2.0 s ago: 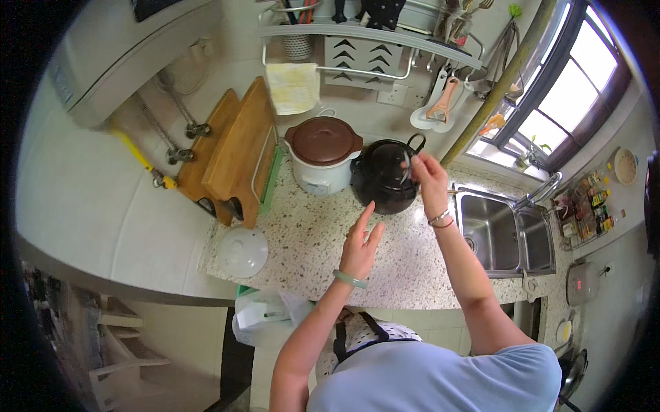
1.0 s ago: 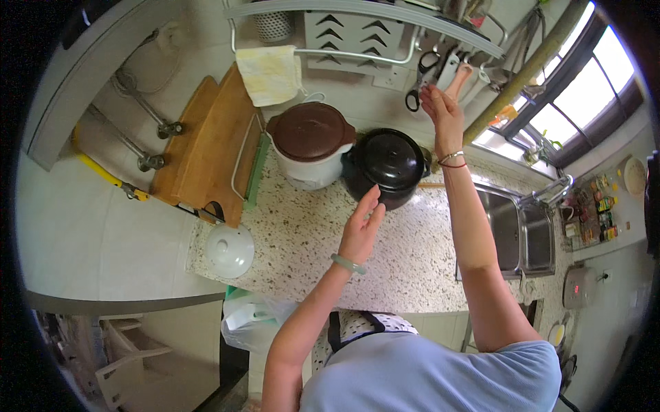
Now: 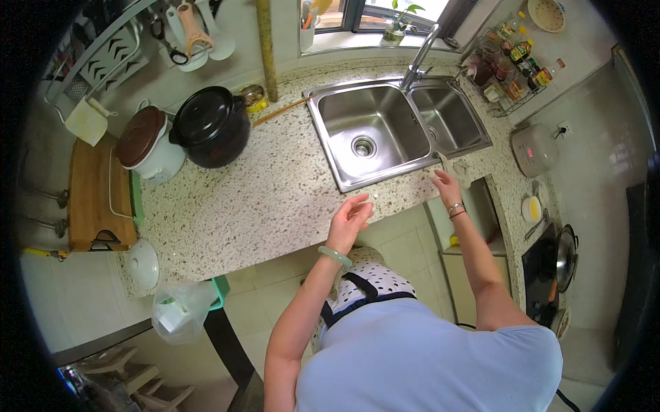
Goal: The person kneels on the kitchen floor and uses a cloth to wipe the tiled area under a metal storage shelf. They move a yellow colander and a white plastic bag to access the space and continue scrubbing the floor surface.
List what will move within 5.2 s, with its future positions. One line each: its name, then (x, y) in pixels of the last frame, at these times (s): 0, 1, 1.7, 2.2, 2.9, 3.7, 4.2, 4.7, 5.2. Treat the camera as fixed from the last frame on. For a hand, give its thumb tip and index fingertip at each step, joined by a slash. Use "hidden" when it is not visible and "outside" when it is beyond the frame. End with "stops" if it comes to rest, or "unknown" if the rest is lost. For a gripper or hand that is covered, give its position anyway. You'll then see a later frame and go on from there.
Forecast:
grey-white cleaning cloth: (454, 167) (335, 236) outside outside outside (382, 391) (382, 393) (389, 396) (382, 398)
left hand: (369, 206)/(367, 196) (326, 244)/(324, 238) outside outside (382, 405)/(382, 405) (386, 390)/(385, 391) (386, 389)/(383, 387) (386, 389)/(388, 390) (379, 389)/(381, 390)
right hand: (432, 178)/(434, 171) (334, 223)/(337, 231) outside/(340, 411) outside outside (371, 393)/(372, 391) (381, 397)/(378, 397) (389, 393)/(389, 396) (389, 399)/(387, 401)

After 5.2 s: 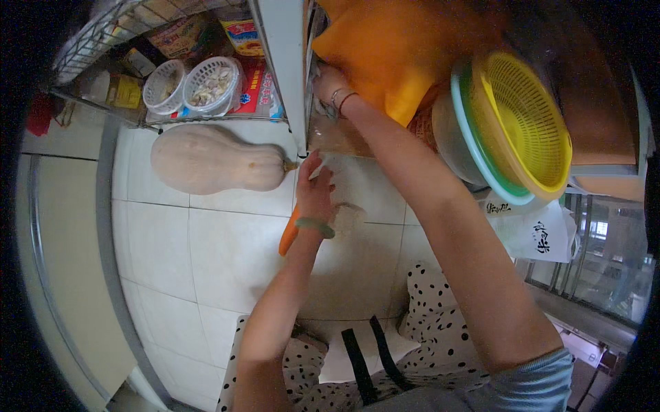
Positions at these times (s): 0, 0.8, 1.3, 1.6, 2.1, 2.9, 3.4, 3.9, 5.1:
grey-white cleaning cloth: (323, 101) hidden hidden hidden hidden hidden hidden (288, 152) (318, 119)
left hand: (326, 168)/(318, 153) (292, 154)/(271, 144) (301, 157)/(282, 144) (300, 161)/(280, 146) (302, 155)/(284, 143) (286, 156)/(270, 147) (280, 161)/(263, 153) (283, 158)/(265, 146) (297, 188)/(290, 160)
right hand: (306, 82)/(312, 75) (284, 90)/(290, 77) (294, 92)/(300, 78) (306, 107)/(312, 90) (304, 98)/(309, 80) (284, 131)/(283, 114) (287, 108)/(284, 90) (292, 143)/(279, 135) (279, 121)/(281, 116)

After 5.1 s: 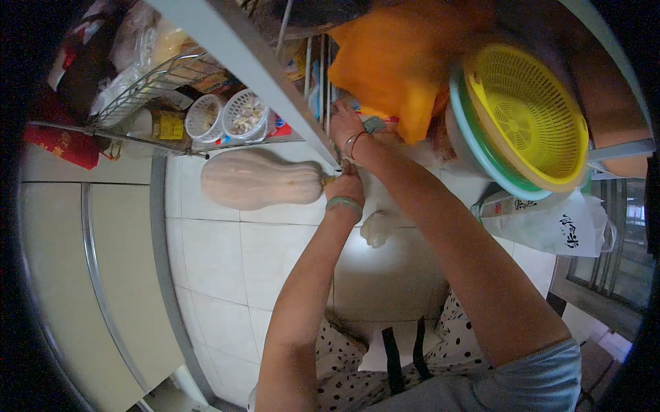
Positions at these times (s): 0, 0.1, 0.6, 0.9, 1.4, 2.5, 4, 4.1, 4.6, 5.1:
grey-white cleaning cloth: (369, 125) (369, 128) (366, 124) (334, 148) (364, 128) (338, 109) (367, 181) (365, 184) (373, 178) (367, 164)
left hand: (352, 191)/(345, 165) (351, 192)/(346, 169) (356, 192)/(347, 166) (352, 191)/(347, 187) (351, 194)/(345, 172) (359, 190)/(349, 165) (344, 163)/(350, 161) (343, 164)/(349, 161) (342, 163)/(345, 161) (361, 164)/(374, 161)
right hand: (332, 130)/(334, 124) (341, 146)/(341, 139) (338, 129)/(339, 125) (333, 155)/(331, 149) (336, 145)/(338, 143) (341, 124)/(341, 119) (366, 176)/(361, 174) (366, 170)/(363, 166) (380, 140)/(369, 135) (357, 165)/(353, 147)

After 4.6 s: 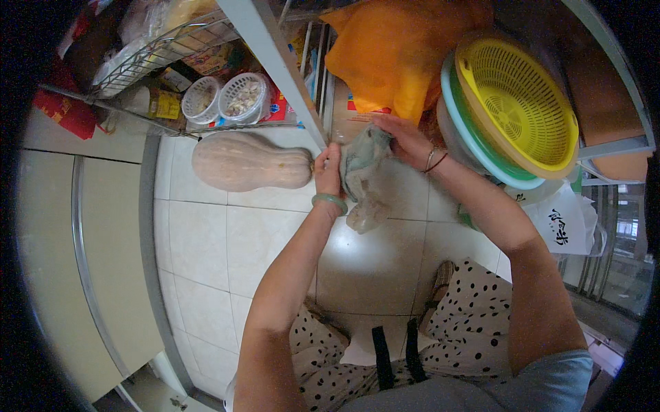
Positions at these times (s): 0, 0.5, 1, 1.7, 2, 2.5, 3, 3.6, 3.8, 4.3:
grey-white cleaning cloth: (365, 165) (360, 152) (344, 95) (346, 94) (338, 120) (338, 97) (343, 105) (341, 113) (341, 91) (336, 122)
left hand: (336, 149)/(338, 148) (354, 151)/(367, 150) (366, 152)/(357, 138) (362, 178)/(350, 153) (362, 179)/(349, 156) (362, 178)/(351, 153) (358, 181)/(349, 157) (363, 178)/(350, 156) (360, 179)/(349, 151) (360, 179)/(347, 159)
right hand: (375, 125)/(365, 121) (350, 150)/(347, 133) (343, 107)/(334, 95) (337, 104)/(336, 93) (338, 129)/(334, 122) (339, 109)/(335, 100) (333, 122)/(332, 114) (336, 124)/(335, 114) (332, 102)/(337, 99) (336, 130)/(336, 123)

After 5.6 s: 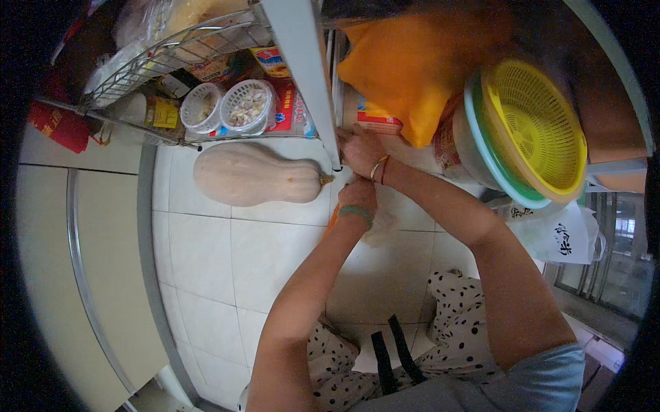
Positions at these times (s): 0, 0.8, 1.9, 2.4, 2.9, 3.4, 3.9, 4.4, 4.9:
grey-white cleaning cloth: (348, 135) (347, 135) (351, 158) hidden hidden hidden hidden (354, 161) (374, 151)
white plastic basket of garlic cloves: (249, 106) (249, 106) (249, 106) (276, 88) (265, 96) (266, 101) (256, 103) stops
left hand: (368, 191)/(360, 176) (367, 192)/(359, 171) (273, 149)/(272, 143) (263, 117)/(254, 114) (256, 117)/(244, 112) (247, 120)/(233, 112) (253, 130)/(238, 122) (271, 138)/(254, 128) (278, 138)/(268, 130)
right hand: (346, 149)/(342, 139) (349, 145)/(343, 137) (370, 168)/(369, 162) (286, 97)/(288, 106) (278, 94)/(286, 105) (282, 102)/(286, 111) (270, 109)/(275, 114) (278, 164)/(281, 153) (391, 159)/(386, 157)

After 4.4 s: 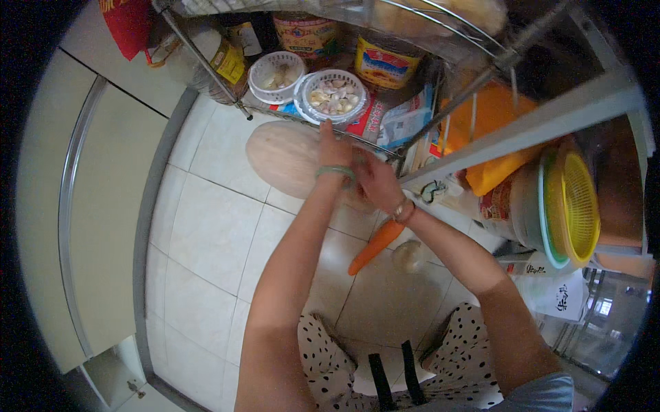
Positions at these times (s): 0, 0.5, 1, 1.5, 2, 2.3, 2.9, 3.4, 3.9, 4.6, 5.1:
grey-white cleaning cloth: (431, 190) (447, 186) (438, 179) (434, 176) (428, 175) (419, 178) (411, 183) (425, 149) (422, 153) (429, 145) (408, 162)
left hand: (345, 136)/(328, 119) (352, 138)/(341, 127) (398, 208)/(400, 202) (413, 213)/(414, 188) (407, 215)/(411, 192) (407, 212)/(410, 189) (407, 211)/(408, 194) (411, 213)/(413, 186) (406, 216)/(411, 194) (411, 203)/(417, 180) (394, 214)/(394, 197)
right hand: (358, 166)/(358, 156) (453, 196)/(447, 193) (435, 169)/(440, 158) (432, 175)/(433, 162) (424, 159)/(422, 152) (418, 162)/(416, 157) (413, 173)/(408, 159) (414, 160)/(411, 153) (419, 153)/(417, 143) (428, 136)/(424, 127) (396, 171)/(393, 161)

